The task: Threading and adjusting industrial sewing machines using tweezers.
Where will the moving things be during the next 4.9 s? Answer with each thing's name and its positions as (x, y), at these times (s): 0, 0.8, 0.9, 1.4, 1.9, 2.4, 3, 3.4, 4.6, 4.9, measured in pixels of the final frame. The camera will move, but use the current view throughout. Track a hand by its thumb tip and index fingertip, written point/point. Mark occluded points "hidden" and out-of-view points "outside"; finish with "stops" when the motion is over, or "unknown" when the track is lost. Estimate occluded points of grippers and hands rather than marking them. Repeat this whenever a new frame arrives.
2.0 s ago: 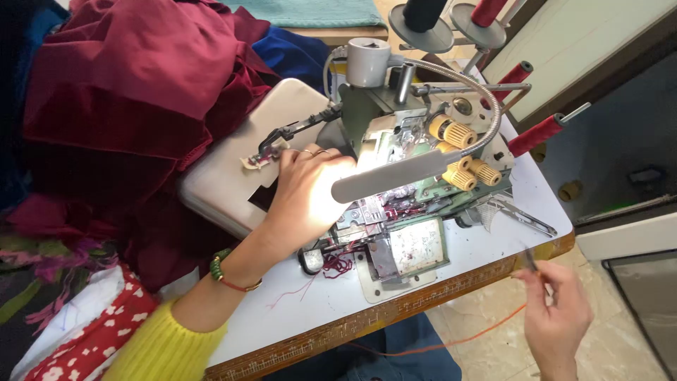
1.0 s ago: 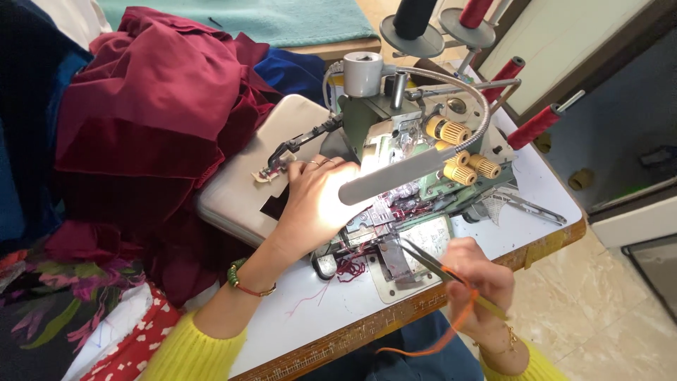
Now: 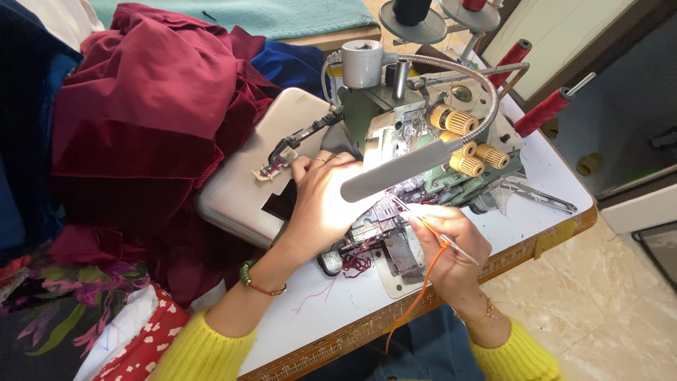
metal tweezers with orange cord: (439, 235) (426, 243) (429, 246) (422, 243) (428, 250) (430, 245) (428, 246) (426, 245) (422, 242) (416, 244)
left hand: (375, 197)/(364, 188) (375, 193)/(365, 186) (375, 193)/(365, 185) (377, 192)/(365, 183) (355, 167)/(354, 170) (375, 194)/(369, 189) (383, 199)/(368, 190) (375, 194)/(362, 181) (375, 190)/(366, 182) (377, 191)/(367, 181)
right hand: (412, 218)/(426, 225) (400, 222)/(412, 227) (403, 228)/(414, 231) (400, 223)/(411, 227) (408, 234)/(419, 237) (408, 231)/(421, 236) (409, 230)/(421, 234) (406, 226)/(417, 230) (403, 227)/(413, 228) (395, 224)/(405, 228)

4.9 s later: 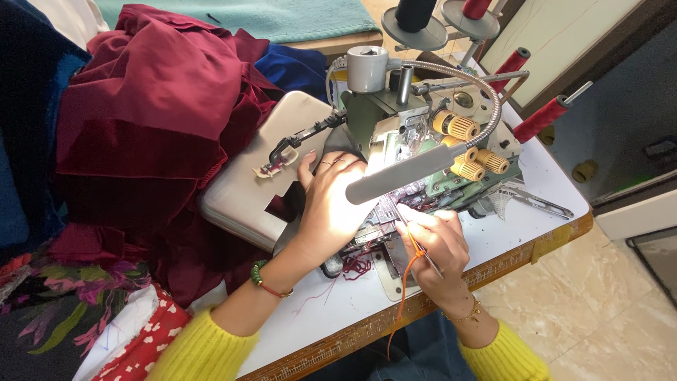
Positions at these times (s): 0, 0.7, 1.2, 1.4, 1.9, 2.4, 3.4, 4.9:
metal tweezers with orange cord: (419, 246) (460, 276) (500, 231) (484, 236) (483, 226) stops
left hand: (378, 194)/(369, 184) (378, 194)/(365, 185) (377, 204)/(363, 191) (374, 199)/(363, 194) (378, 204)/(368, 184) (370, 200)/(367, 192) (363, 205)/(361, 184) (371, 198)/(363, 191)
right hand: (396, 227)/(406, 230) (433, 254)/(451, 261) (493, 229)/(498, 234) (489, 234)/(481, 225) (484, 228)/(479, 220) (485, 229)/(486, 219) (491, 226)/(496, 218) (514, 125)/(504, 128)

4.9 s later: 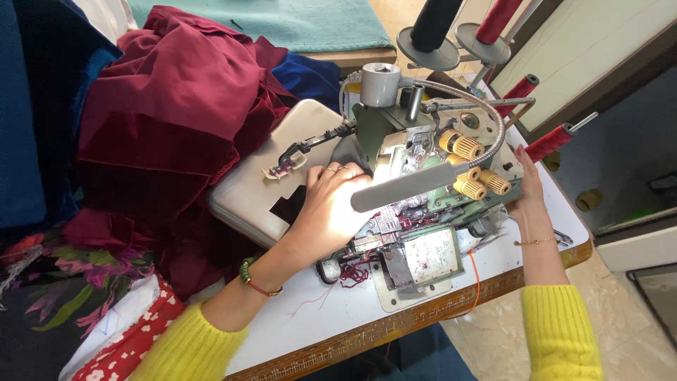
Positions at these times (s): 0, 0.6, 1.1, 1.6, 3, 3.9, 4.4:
thin red sewing thread: hidden hidden hidden hidden (359, 180) (347, 188) (355, 190)
left hand: (373, 207)/(365, 200) (364, 202)/(361, 196) (380, 206)/(371, 197) (377, 201)/(370, 198) (340, 172)/(329, 172) (327, 212)/(325, 210) (344, 272)/(348, 257)
right hand: (519, 148)/(508, 150) (517, 166)/(504, 166) (512, 166)/(504, 165) (508, 165)/(501, 163) (510, 165)/(500, 166) (504, 265)/(497, 250) (492, 261)/(491, 252)

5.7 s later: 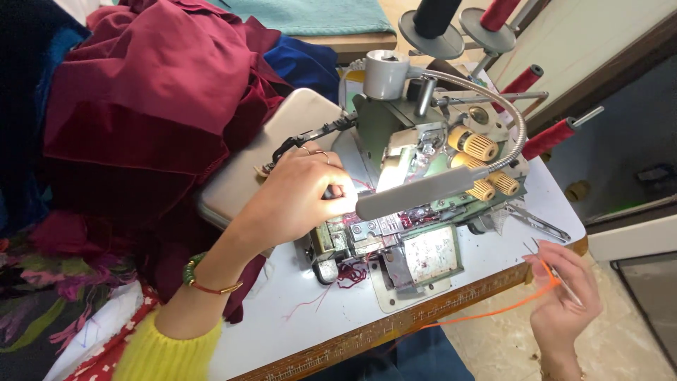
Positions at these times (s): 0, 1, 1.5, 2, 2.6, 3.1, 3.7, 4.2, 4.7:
metal tweezers with orange cord: (554, 274) (454, 264) (456, 279) (416, 273) (396, 275) (382, 259) (366, 259) (377, 247) (393, 251)
thin red sewing thread: (363, 184) (363, 185) (362, 186) (365, 189) (366, 188) (362, 186) (361, 186) (363, 197) (352, 197)
left hand: (344, 198)/(331, 209) (351, 204)/(337, 216) (347, 203)/(329, 212) (352, 210)/(340, 222) (345, 216)/(328, 220) (367, 210)/(327, 221) (366, 210)/(330, 214) (362, 185)/(353, 202) (332, 194)/(327, 188)
right hand: (537, 261)/(542, 254) (436, 262)/(431, 252) (430, 272)/(444, 266) (393, 266)/(404, 264) (379, 267)/(386, 264) (377, 267)/(401, 275) (364, 268)/(390, 276) (368, 254)/(380, 255) (377, 257)/(384, 247)

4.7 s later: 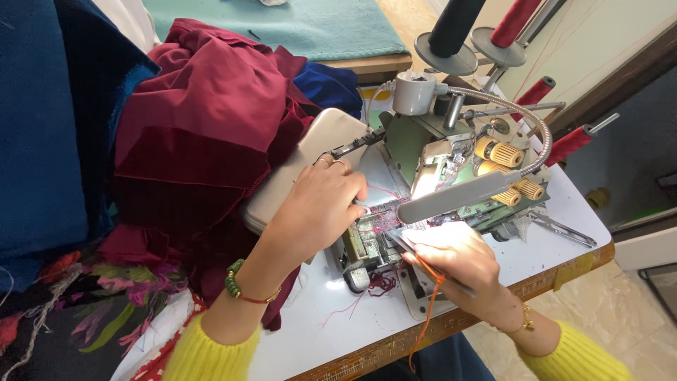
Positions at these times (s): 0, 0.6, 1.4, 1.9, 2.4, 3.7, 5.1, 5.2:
metal tweezers with orange cord: (425, 260) (411, 252) (405, 280) (413, 278) stops
thin red sewing thread: (381, 210) (377, 208) (385, 229) (384, 228) (384, 228) (393, 216) (390, 235) (389, 235)
left hand: (362, 207)/(357, 202) (358, 197)/(352, 212) (386, 222)/(358, 214) (383, 211)/(377, 219) (382, 211)/(374, 221) (387, 198)/(380, 201) (386, 228)/(362, 229) (387, 230)/(364, 234)
right hand: (410, 267)/(417, 256) (410, 256)/(403, 247) (400, 290)/(433, 301) (407, 287)/(429, 293) (404, 285)/(435, 292) (403, 292)/(431, 306) (409, 299)/(442, 311) (409, 297)/(446, 311)

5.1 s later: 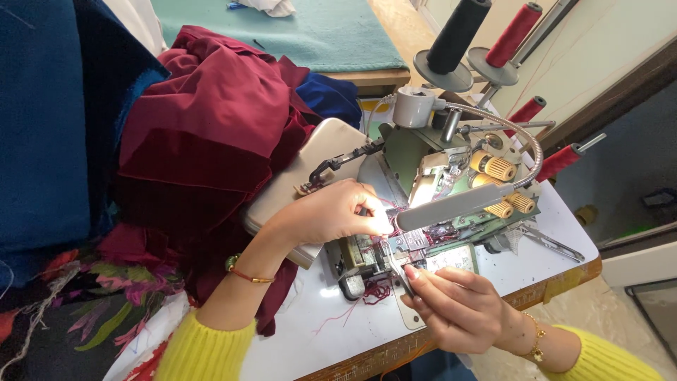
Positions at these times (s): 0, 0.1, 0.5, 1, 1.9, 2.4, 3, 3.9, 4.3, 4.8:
metal tweezers with orange cord: (407, 284) (407, 284) (403, 280) (408, 281) (411, 283) (412, 275) (419, 269) (421, 267) (422, 271) (400, 276)
thin red sewing thread: (386, 239) (385, 239) (385, 240) (386, 239) (393, 227) (391, 225) (388, 226) (386, 227) (387, 228) (402, 218)
left hand: (382, 233)/(359, 233) (383, 234)/(361, 237) (385, 241)/(363, 240) (387, 242)/(355, 236) (370, 216)/(348, 202) (376, 213)/(351, 206) (371, 214)/(350, 203) (374, 215)/(348, 206) (368, 215)/(350, 211) (396, 223)/(364, 241)
right hand: (404, 301)/(435, 314) (404, 299)/(439, 314) (403, 297)/(435, 307) (407, 297)/(437, 306) (402, 296)/(434, 310) (409, 282)/(436, 291) (420, 272)/(415, 253) (429, 272)/(422, 251) (428, 280)/(417, 257) (397, 285)/(437, 298)

